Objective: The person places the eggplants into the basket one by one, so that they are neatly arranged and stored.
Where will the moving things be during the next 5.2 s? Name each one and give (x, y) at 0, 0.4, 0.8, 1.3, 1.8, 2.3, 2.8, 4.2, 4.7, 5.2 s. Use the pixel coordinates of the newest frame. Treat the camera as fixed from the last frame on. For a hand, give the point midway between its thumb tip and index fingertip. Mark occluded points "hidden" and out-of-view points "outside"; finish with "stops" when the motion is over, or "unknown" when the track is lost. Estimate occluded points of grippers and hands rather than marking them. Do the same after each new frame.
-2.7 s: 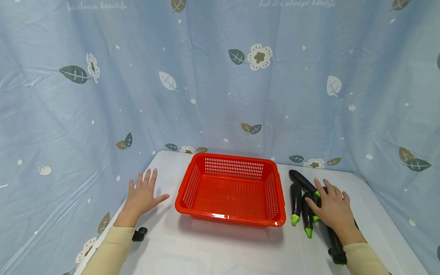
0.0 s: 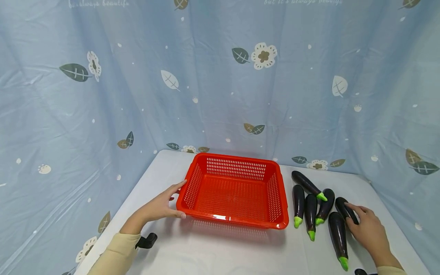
dark purple eggplant with green stem: (349, 215) (350, 215) (351, 220) (352, 222) (351, 222) (351, 222) (350, 219) (344, 212) (339, 208) (330, 205)
right hand: (351, 214) (351, 215) (352, 216) (352, 217) (352, 216) (353, 216) (353, 213) (347, 205) (341, 202) (332, 199)

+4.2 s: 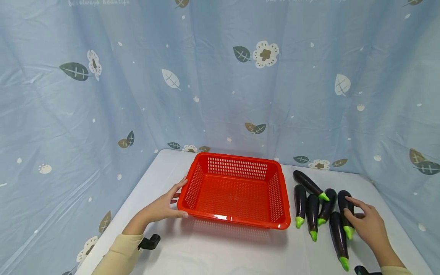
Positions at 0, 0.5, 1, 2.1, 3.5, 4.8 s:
dark purple eggplant with green stem: (346, 212) (341, 209) (333, 206) (317, 202) (304, 194) (290, 186)
right hand: (350, 205) (344, 202) (334, 200) (317, 196) (304, 186) (289, 179)

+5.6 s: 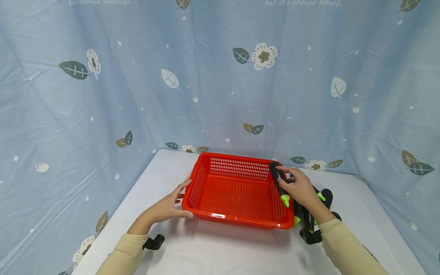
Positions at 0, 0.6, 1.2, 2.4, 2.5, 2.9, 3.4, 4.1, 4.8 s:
dark purple eggplant with green stem: (280, 183) (272, 178) (266, 175) (251, 174) (250, 174) (246, 174) (242, 176) (232, 179) (226, 183)
right hand: (277, 175) (270, 172) (263, 168) (247, 168) (246, 169) (241, 169) (237, 171) (227, 175) (220, 179)

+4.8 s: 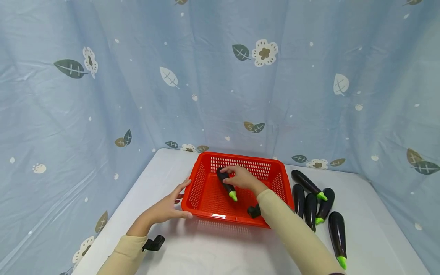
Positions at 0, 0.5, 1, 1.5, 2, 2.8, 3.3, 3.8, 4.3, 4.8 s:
dark purple eggplant with green stem: (226, 183) (223, 183) (220, 186) (214, 191) (210, 191) stops
right hand: (220, 179) (215, 179) (212, 182) (210, 183) (210, 185) (214, 185) (217, 184) (221, 183) (225, 181) (227, 180)

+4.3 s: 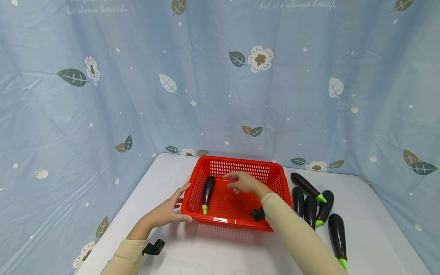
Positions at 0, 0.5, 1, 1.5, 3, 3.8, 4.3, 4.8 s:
right hand: (224, 184) (226, 183) (229, 183) (235, 180) (251, 174) (261, 173) (267, 172) (274, 171)

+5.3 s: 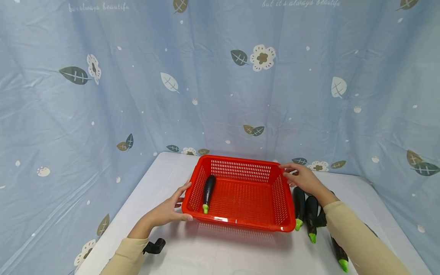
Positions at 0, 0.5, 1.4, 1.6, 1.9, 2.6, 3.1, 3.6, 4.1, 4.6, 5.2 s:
dark purple eggplant with green stem: (338, 246) (338, 246) (338, 246) (338, 246) (338, 246) (338, 246) (338, 246) (338, 246) (338, 246) (337, 239) (338, 234)
right hand: (282, 172) (290, 175) (303, 186) (306, 188) (311, 191) (321, 198) (330, 203) (338, 213) (337, 221) stops

